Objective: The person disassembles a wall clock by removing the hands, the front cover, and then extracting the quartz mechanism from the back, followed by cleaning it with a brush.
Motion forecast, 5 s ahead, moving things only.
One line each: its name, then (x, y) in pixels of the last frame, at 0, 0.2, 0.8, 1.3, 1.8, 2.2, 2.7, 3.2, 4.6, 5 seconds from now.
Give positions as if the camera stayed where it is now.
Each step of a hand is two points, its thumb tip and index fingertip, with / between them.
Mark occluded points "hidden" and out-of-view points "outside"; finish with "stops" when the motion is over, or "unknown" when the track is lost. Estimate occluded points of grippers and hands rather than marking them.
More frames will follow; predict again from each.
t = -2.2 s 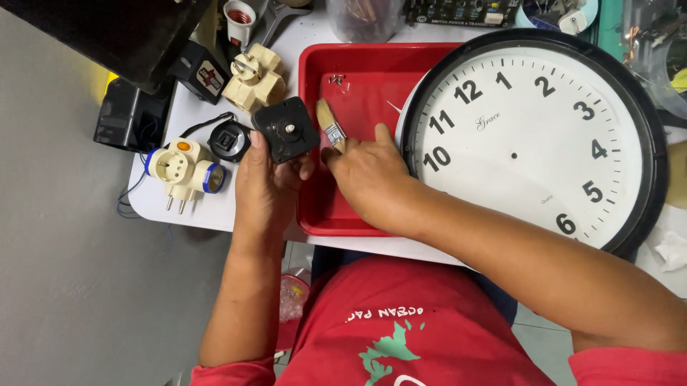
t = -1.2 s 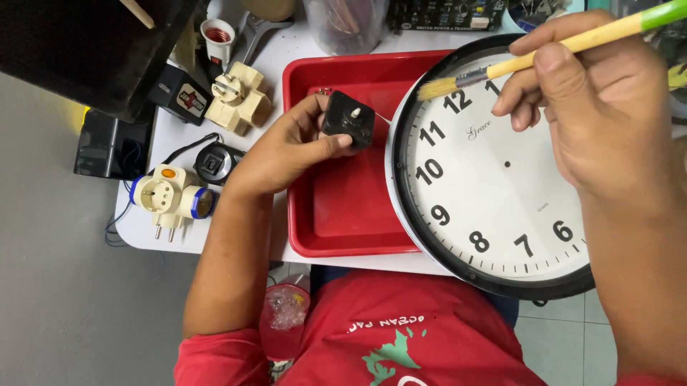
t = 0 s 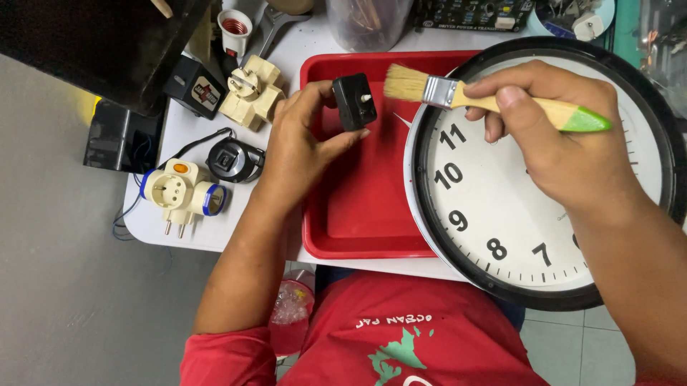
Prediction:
black quartz clock mechanism: (353, 102) (348, 102) (341, 96) (348, 92) (348, 90) (349, 102) (463, 170) (464, 159) (258, 127) (394, 103)
wooden paintbrush with green tip: (494, 101) (469, 108) (414, 122) (440, 100) (439, 103) (663, 62) outside outside (486, 191) (631, 164)
round black-rimmed wall clock: (529, 170) (529, 170) (529, 170) (529, 170) (529, 170) (529, 170) (525, 173) (534, 176) (347, 167) (360, 160)
left hand: (366, 134)/(346, 95) (362, 135)/(338, 94) (361, 128)/(333, 92) (365, 122)/(341, 85) (364, 119)/(340, 82) (360, 128)/(341, 104) (473, 201)/(454, 159) (475, 183)/(459, 151) (273, 152)/(247, 131) (403, 157)/(379, 97)
right hand: (501, 89)/(472, 92) (470, 112)/(457, 99) (411, 128)/(402, 120) (435, 101)/(424, 93) (429, 106)/(422, 99) (675, 102)/(630, 81) (658, 182)/(679, 144) outside (469, 236)/(467, 194) (637, 220)/(601, 168)

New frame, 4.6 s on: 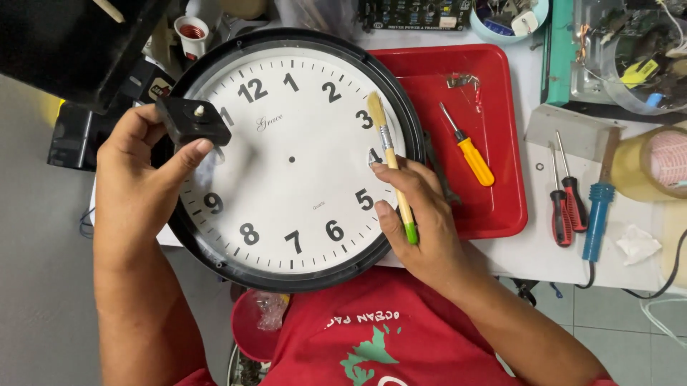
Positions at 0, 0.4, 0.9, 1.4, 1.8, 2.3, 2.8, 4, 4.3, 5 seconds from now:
black quartz clock mechanism: (194, 121) (279, 90) (418, 69) (433, 56) (441, 52) (444, 53) (445, 55) (447, 63) (452, 59) (450, 56)
wooden paintbrush with green tip: (393, 166) (493, 130) (556, 96) (542, 94) (555, 88) (532, 90) (508, 103) (541, 107) (537, 110) (572, 94)
round black-rimmed wall clock: (292, 159) (307, 154) stops
left hand: (210, 142)/(185, 125) (298, 135)/(264, 86) (421, 106)/(422, 29) (438, 90)/(439, 25) (436, 89)/(444, 23) (439, 83)/(447, 23) (447, 93)/(444, 36) (453, 101)/(446, 42) (460, 96)/(448, 38) (439, 75)/(456, 36)
right hand: (381, 207)/(379, 171) (498, 176)/(479, 138) (578, 117)/(561, 89) (560, 99)/(536, 86) (575, 87)/(551, 74) (549, 93)/(531, 76) (509, 108)/(494, 98) (560, 97)/(531, 99) (555, 100)/(529, 104) (594, 98)/(567, 90)

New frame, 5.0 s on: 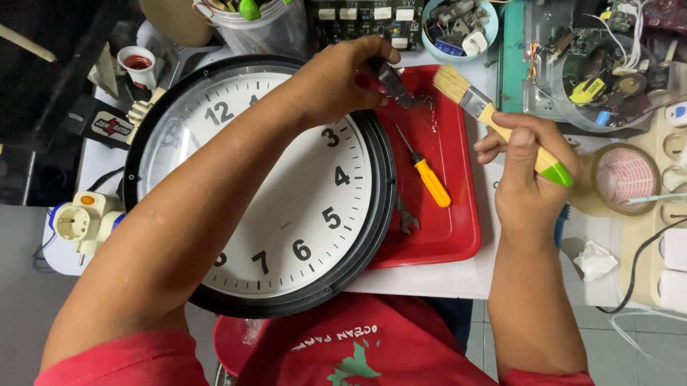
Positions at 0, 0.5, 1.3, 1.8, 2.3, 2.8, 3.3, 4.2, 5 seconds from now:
black quartz clock mechanism: (393, 84) (396, 93) (398, 91) (398, 89) (399, 85) (408, 88) (413, 88) (418, 86) (402, 97)
wooden paintbrush with green tip: (501, 124) (472, 137) (473, 153) (469, 151) (460, 142) (502, 145) (506, 141) (518, 131) (468, 145)
left hand: (383, 102)/(397, 64) (384, 99)/(398, 82) (382, 103)/(388, 84) (388, 104)/(388, 88) (395, 97)/(389, 100) (402, 98)/(391, 88) (405, 90)/(374, 101) (408, 84)/(407, 89) (397, 94)/(392, 91)
right hand: (519, 130)/(499, 119) (486, 151)/(471, 134) (477, 149)/(466, 146) (477, 162)/(463, 145) (457, 150)/(453, 139) (521, 145)/(500, 138) (529, 148)/(509, 133) (551, 139)/(522, 124) (482, 151)/(465, 144)

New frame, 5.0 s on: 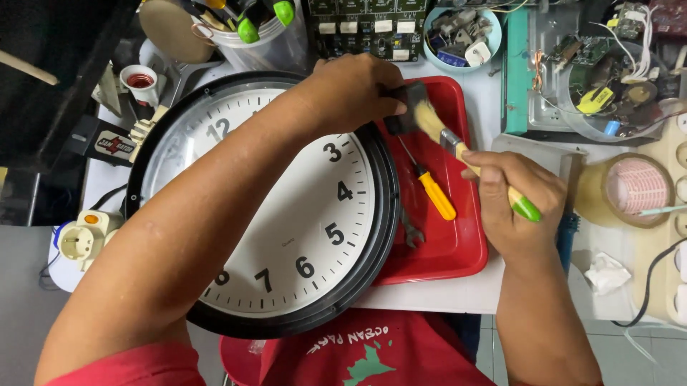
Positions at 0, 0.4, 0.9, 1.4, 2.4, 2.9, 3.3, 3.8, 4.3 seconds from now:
black quartz clock mechanism: (406, 108) (407, 105) (413, 97) (410, 105) (413, 88) (416, 91) (428, 118) (421, 121) (419, 119)
wooden paintbrush with green tip: (473, 160) (491, 146) (515, 152) (504, 135) (434, 182) (497, 185) (488, 86) (481, 85) (485, 92)
left hand: (400, 106)/(395, 103) (399, 102)/(392, 95) (397, 102)/(404, 85) (391, 93)/(399, 93) (394, 77)/(404, 78) (393, 86)/(408, 86) (405, 118)/(426, 110) (390, 103)/(414, 83) (431, 97)/(428, 113)
right hand: (489, 167)/(471, 158) (505, 176)/(488, 142) (546, 167)/(515, 142) (507, 161)/(496, 138) (391, 222)/(413, 218) (437, 212)/(460, 219) (418, 163)/(455, 121) (410, 155)/(446, 119) (402, 150)/(449, 128)

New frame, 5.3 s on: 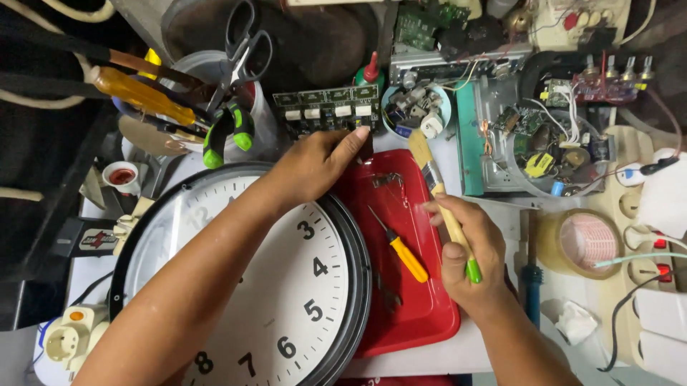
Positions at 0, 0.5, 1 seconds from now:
black quartz clock mechanism: (364, 144) (364, 156) (365, 159)
wooden paintbrush with green tip: (444, 206) (444, 227) (452, 232)
left hand: (366, 125)/(364, 162) (365, 136)/(360, 168) (369, 140)/(365, 167)
right hand: (454, 255)/(439, 198) (448, 252)/(450, 226) (458, 253)/(455, 233)

